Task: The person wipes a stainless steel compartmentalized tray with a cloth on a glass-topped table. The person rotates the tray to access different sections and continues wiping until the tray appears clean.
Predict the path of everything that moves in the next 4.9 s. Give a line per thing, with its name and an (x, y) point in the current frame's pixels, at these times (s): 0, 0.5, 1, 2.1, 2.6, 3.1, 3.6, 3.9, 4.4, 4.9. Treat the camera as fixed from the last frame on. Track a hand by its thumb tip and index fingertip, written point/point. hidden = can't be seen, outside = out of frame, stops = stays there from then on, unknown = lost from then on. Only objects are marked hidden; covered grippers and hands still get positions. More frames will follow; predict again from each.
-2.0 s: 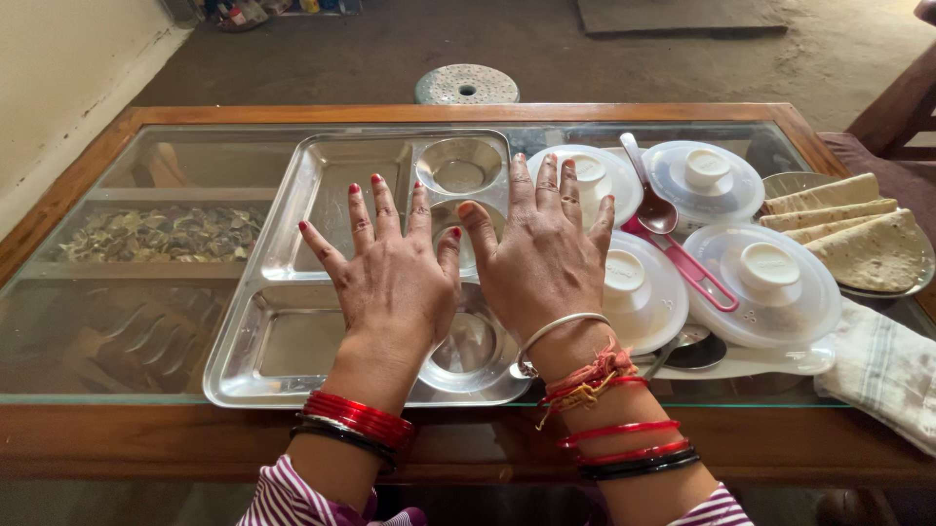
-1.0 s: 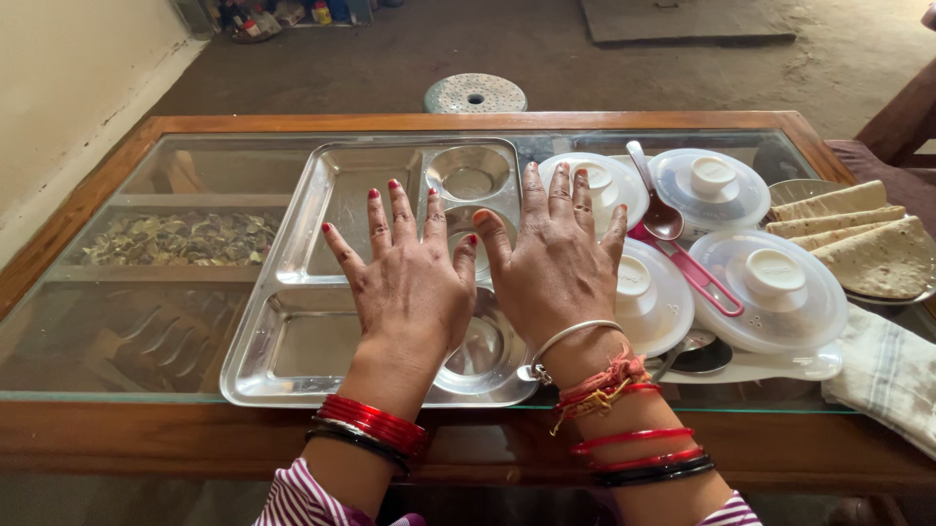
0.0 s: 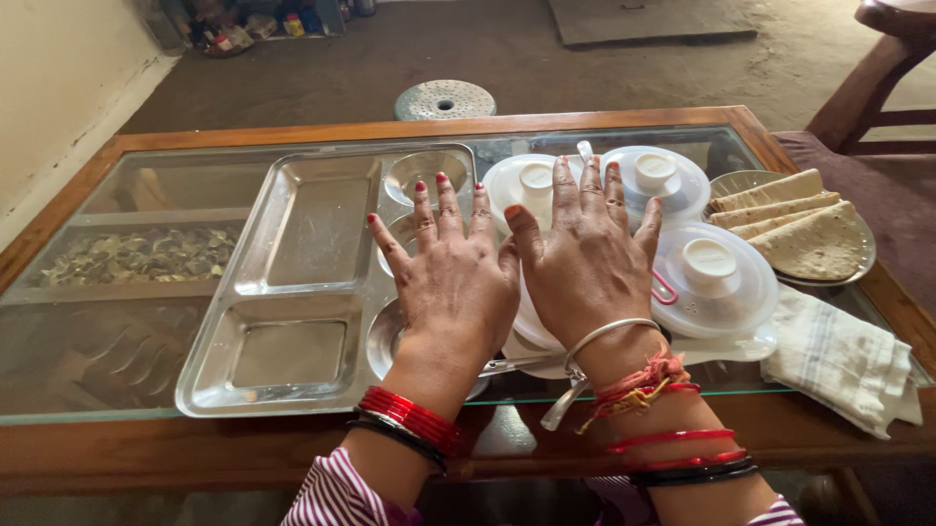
white striped cloth: (839, 358) (839, 358) (839, 358) (789, 365) (788, 360) (829, 356) (856, 243) (777, 212) (579, 208) (418, 231)
left hand: (514, 231)/(476, 179) (600, 232)/(569, 179) (688, 249)/(645, 187) (800, 293)/(752, 222) (800, 285)/(754, 217) (796, 280)/(752, 210) (850, 203)/(819, 182) (768, 186)/(759, 163) (515, 190)/(511, 180) (299, 214)/(300, 198)
right hand: (512, 212)/(566, 160) (602, 214)/(657, 162) (704, 213)/(760, 173) (795, 297)/(865, 295) (782, 321)/(827, 311) (875, 274)/(898, 268) outside (842, 185)/(931, 147) (567, 220)/(603, 183) (381, 223)/(408, 210)

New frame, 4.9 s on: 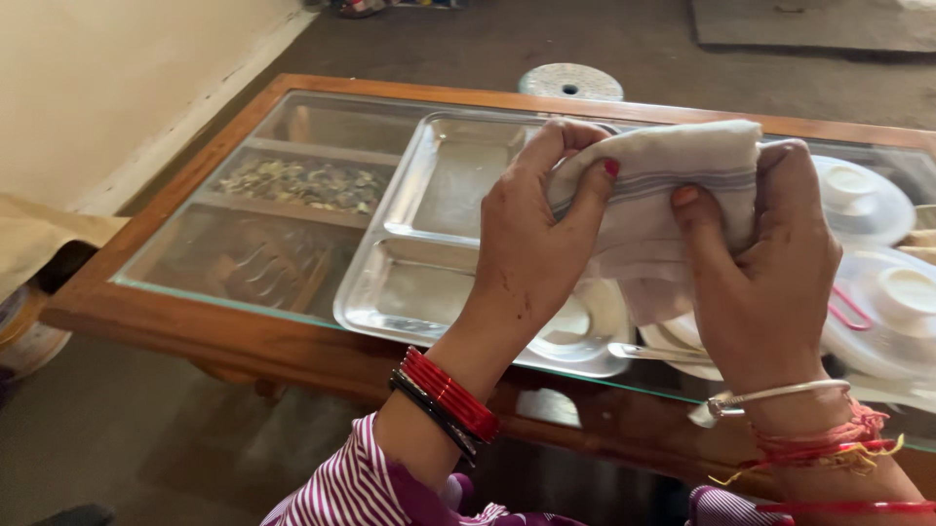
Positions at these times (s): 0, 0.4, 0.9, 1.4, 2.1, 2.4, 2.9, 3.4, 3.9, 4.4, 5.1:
white striped cloth: (658, 205) (612, 276) (607, 274) (629, 253) (622, 254) (617, 263) (609, 275) (621, 304) (604, 268) (635, 263) (622, 333)
stainless steel compartment tray: (490, 234) (490, 234) (490, 234) (490, 234) (563, 204) (565, 207) (564, 207) (564, 209) (563, 220) stops
left hand: (609, 161)/(602, 144) (584, 244)/(567, 212) (582, 415)/(583, 262) (582, 380)/(549, 236) (543, 253)/(548, 205) (528, 254)/(548, 200) (533, 256)/(545, 197) (534, 257)/(543, 196) (536, 257)/(550, 205) (536, 260)/(543, 204) (529, 255)/(536, 203)
right hand: (690, 188)/(723, 179) (643, 241)/(669, 212) (594, 301)/(625, 237) (573, 291)/(602, 228) (579, 284)/(607, 227) (580, 296)/(592, 243) (569, 300)/(594, 272) (619, 349)/(595, 295) (558, 319)/(573, 250) (575, 298)/(620, 229) (676, 358)/(632, 328)

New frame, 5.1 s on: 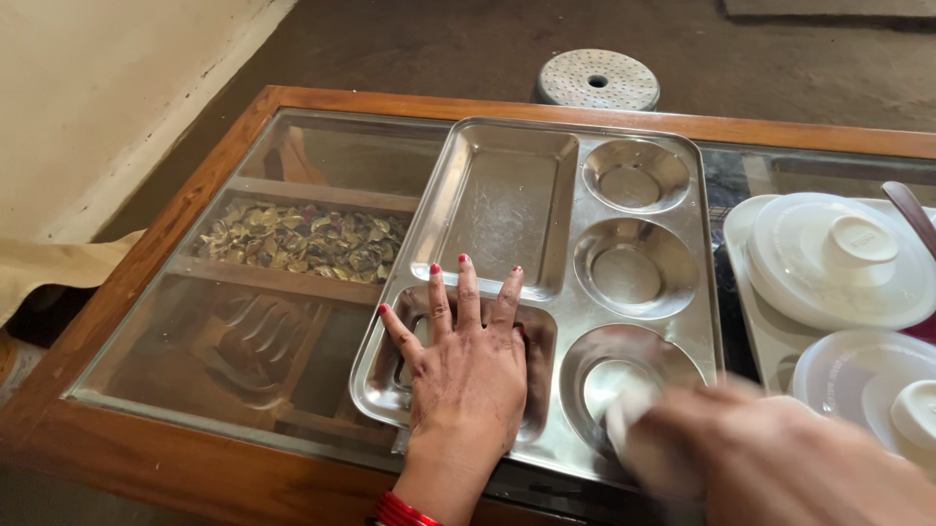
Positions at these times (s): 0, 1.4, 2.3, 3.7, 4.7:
white striped cloth: (643, 431) (622, 377) (614, 403) (610, 339) (635, 404)
right hand: (713, 452)/(649, 405) (551, 470)/(559, 353) (561, 504)/(542, 371) (539, 405)/(574, 298) (547, 479)/(662, 393)

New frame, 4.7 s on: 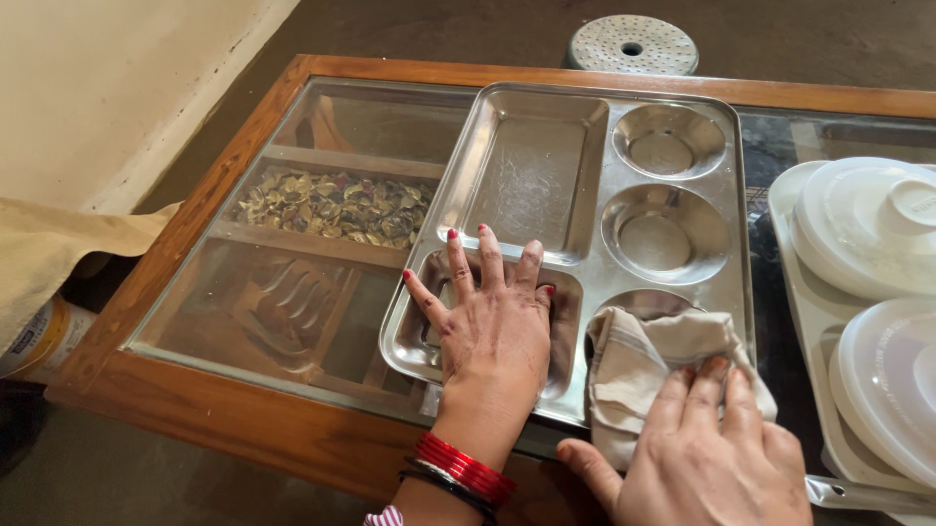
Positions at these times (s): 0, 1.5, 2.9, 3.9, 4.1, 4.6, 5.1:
white striped cloth: (670, 373) (693, 373) (659, 335) (693, 300) (691, 338) (642, 268) (650, 361)
left hand: (540, 292)/(532, 238) (541, 291)/(535, 237) (537, 280)/(531, 232) (539, 284)/(527, 234) (538, 280)/(530, 231) (527, 313)/(533, 234) (540, 284)/(529, 233)
right hand: (579, 444)/(698, 362) (589, 424)/(614, 307) (598, 419)/(613, 322) (608, 380)/(667, 277) (605, 417)/(646, 313) (541, 335)/(578, 244) (557, 466)/(579, 342)

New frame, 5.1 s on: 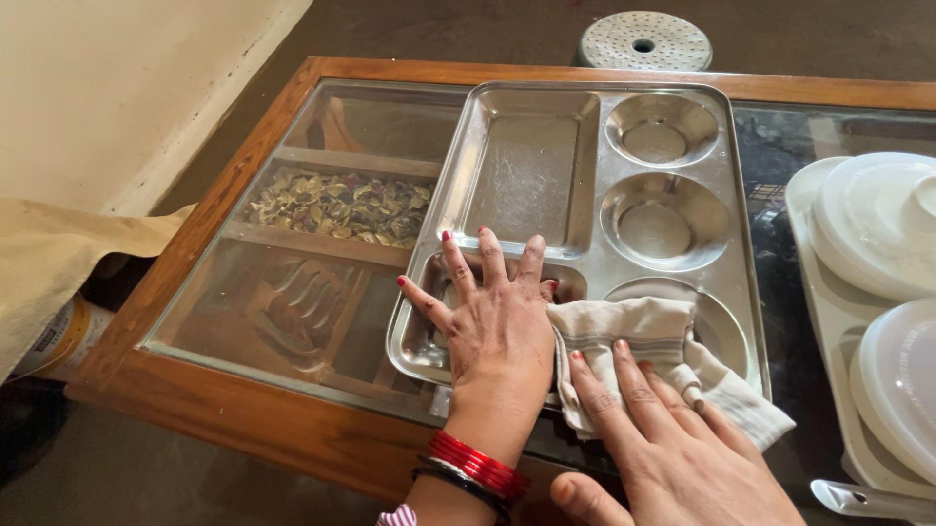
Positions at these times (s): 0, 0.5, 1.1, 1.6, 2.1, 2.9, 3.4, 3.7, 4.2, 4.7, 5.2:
white striped cloth: (655, 362) (646, 286) (645, 282) (708, 284) (705, 282) (656, 330) (646, 320) (684, 278) (655, 278) (618, 254) (624, 247)
stainless steel compartment tray: (588, 241) (588, 240) (589, 239) (586, 244) (585, 242) (587, 245) (586, 243) (574, 227) (566, 228) (547, 227) (527, 244)
left hand: (543, 283)/(533, 232) (535, 307)/(535, 239) (536, 302)/(536, 239) (543, 287)/(534, 235) (539, 289)/(533, 238) (543, 287)/(536, 236) (546, 285)/(523, 221) (533, 283)/(516, 236) (520, 296)/(522, 235) (519, 303)/(494, 248) (552, 348)/(518, 263)
right hand: (560, 469)/(583, 343) (547, 358)/(578, 258) (557, 363)/(565, 264) (594, 346)/(652, 247) (599, 346)/(638, 241) (559, 403)/(614, 300) (600, 409)/(612, 302) (681, 345)/(649, 265) (638, 375)/(603, 294) (639, 369)/(561, 300) (656, 334)/(592, 294)

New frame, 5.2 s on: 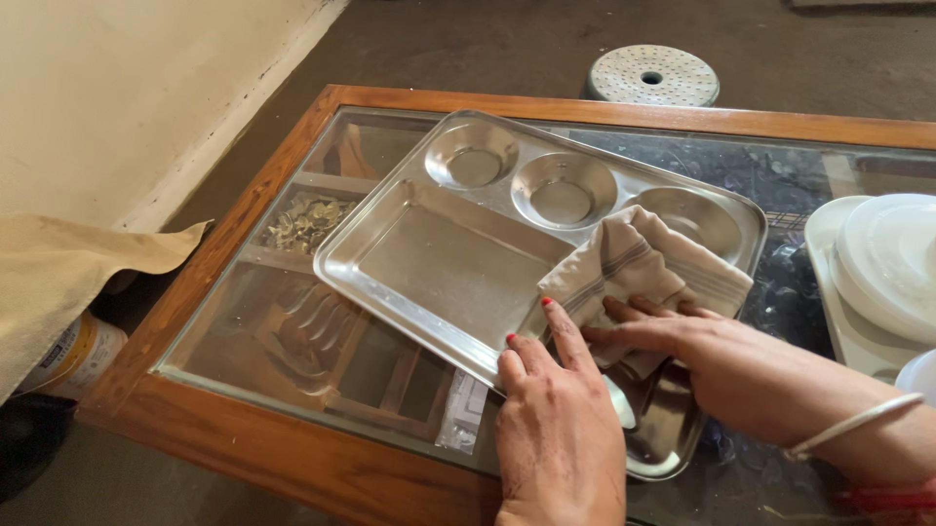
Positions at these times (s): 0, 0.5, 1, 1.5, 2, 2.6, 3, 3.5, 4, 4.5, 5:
white striped cloth: (643, 281) (646, 274) (657, 315) (655, 337) (626, 305) (637, 285) (706, 333) (690, 396) (688, 319) (591, 333) (614, 307)
stainless steel compartment tray: (548, 275) (537, 289) (529, 285) (536, 288) (532, 292) (535, 289) (536, 292) (541, 288) stops
left hand: (574, 381)/(541, 295) (586, 356)/(572, 339) (548, 333)/(528, 282) (556, 354)/(552, 287) (556, 350)/(549, 304) (559, 352)/(549, 322) (548, 359)/(547, 286) (551, 356)/(539, 279) (551, 377)/(538, 278) (562, 352)/(544, 279) (560, 360)/(541, 275)
right hand: (676, 369)/(611, 326) (605, 342)/(618, 279) (672, 390)/(626, 342) (604, 393)/(622, 315) (591, 380)/(590, 300) (593, 351)/(597, 269) (618, 378)/(681, 302) (606, 452)/(658, 413) (736, 331)/(717, 320) (635, 384)/(605, 298) (636, 370)/(621, 281)

